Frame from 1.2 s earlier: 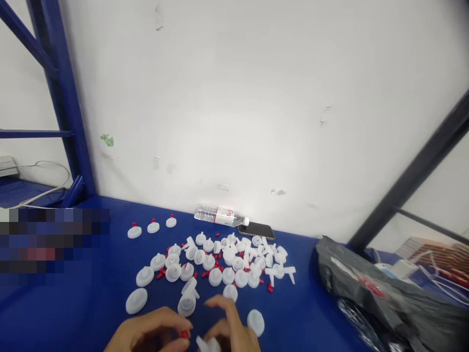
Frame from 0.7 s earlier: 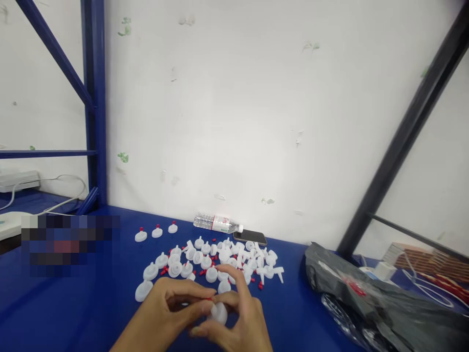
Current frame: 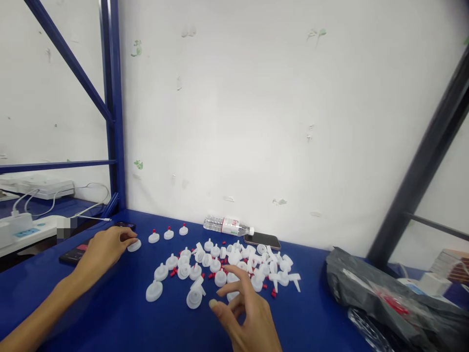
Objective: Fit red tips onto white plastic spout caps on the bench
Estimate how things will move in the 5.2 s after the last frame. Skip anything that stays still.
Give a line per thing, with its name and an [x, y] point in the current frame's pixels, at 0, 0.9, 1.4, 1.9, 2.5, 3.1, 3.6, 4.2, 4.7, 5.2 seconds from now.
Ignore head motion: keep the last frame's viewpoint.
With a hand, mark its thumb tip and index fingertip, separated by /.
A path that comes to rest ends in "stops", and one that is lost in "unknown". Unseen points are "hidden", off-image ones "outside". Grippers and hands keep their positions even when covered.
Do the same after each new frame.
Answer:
white plastic spout cap: [134, 245] [149, 244] stops
white plastic spout cap: [194, 298] [194, 298] [200, 312] [202, 309] [207, 292] [210, 290] [207, 294] [158, 265] [134, 250] [140, 239]
small red tip: hidden hidden hidden hidden [193, 287] [197, 287] [201, 280] hidden hidden hidden
left hand: [139, 238]/[137, 241] [161, 255]/[162, 256] [169, 269]/[170, 276] [168, 269]/[169, 275] [195, 284]/[195, 286] [197, 287]/[202, 284] [201, 278]/[204, 277] unknown
right hand: [212, 299]/[221, 270] [197, 334]/[194, 306] [205, 326]/[198, 306] [206, 318]/[200, 302] [208, 294]/[208, 280] [208, 293]/[210, 282] [207, 295]/[208, 288] [224, 282]/[216, 282] [216, 289]/[207, 295] [204, 302]/[201, 289]

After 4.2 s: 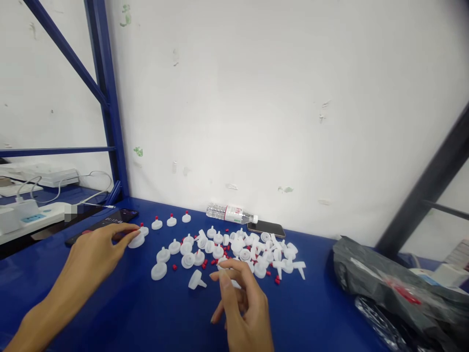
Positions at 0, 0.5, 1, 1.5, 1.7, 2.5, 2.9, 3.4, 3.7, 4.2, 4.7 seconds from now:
white plastic spout cap: [160, 250] [137, 237] [143, 226] stops
white plastic spout cap: [196, 281] [196, 281] [196, 281] [196, 281] [197, 275] [190, 306] [192, 301] [204, 281] [220, 267] [209, 270] [216, 273]
small red tip: [174, 267] [174, 267] [174, 267] [174, 267] [174, 267] [171, 268] [176, 267] [182, 267] [186, 267] [198, 267] [209, 267]
right hand: [226, 269]/[218, 269] [218, 277]/[209, 282] [206, 288]/[202, 275] [202, 318]/[194, 286] [201, 316]/[195, 273] [195, 322]/[185, 302] [191, 318]/[188, 282] [203, 290]/[205, 271] [232, 267]/[225, 259] [220, 281]/[216, 268] [227, 282]/[216, 272]

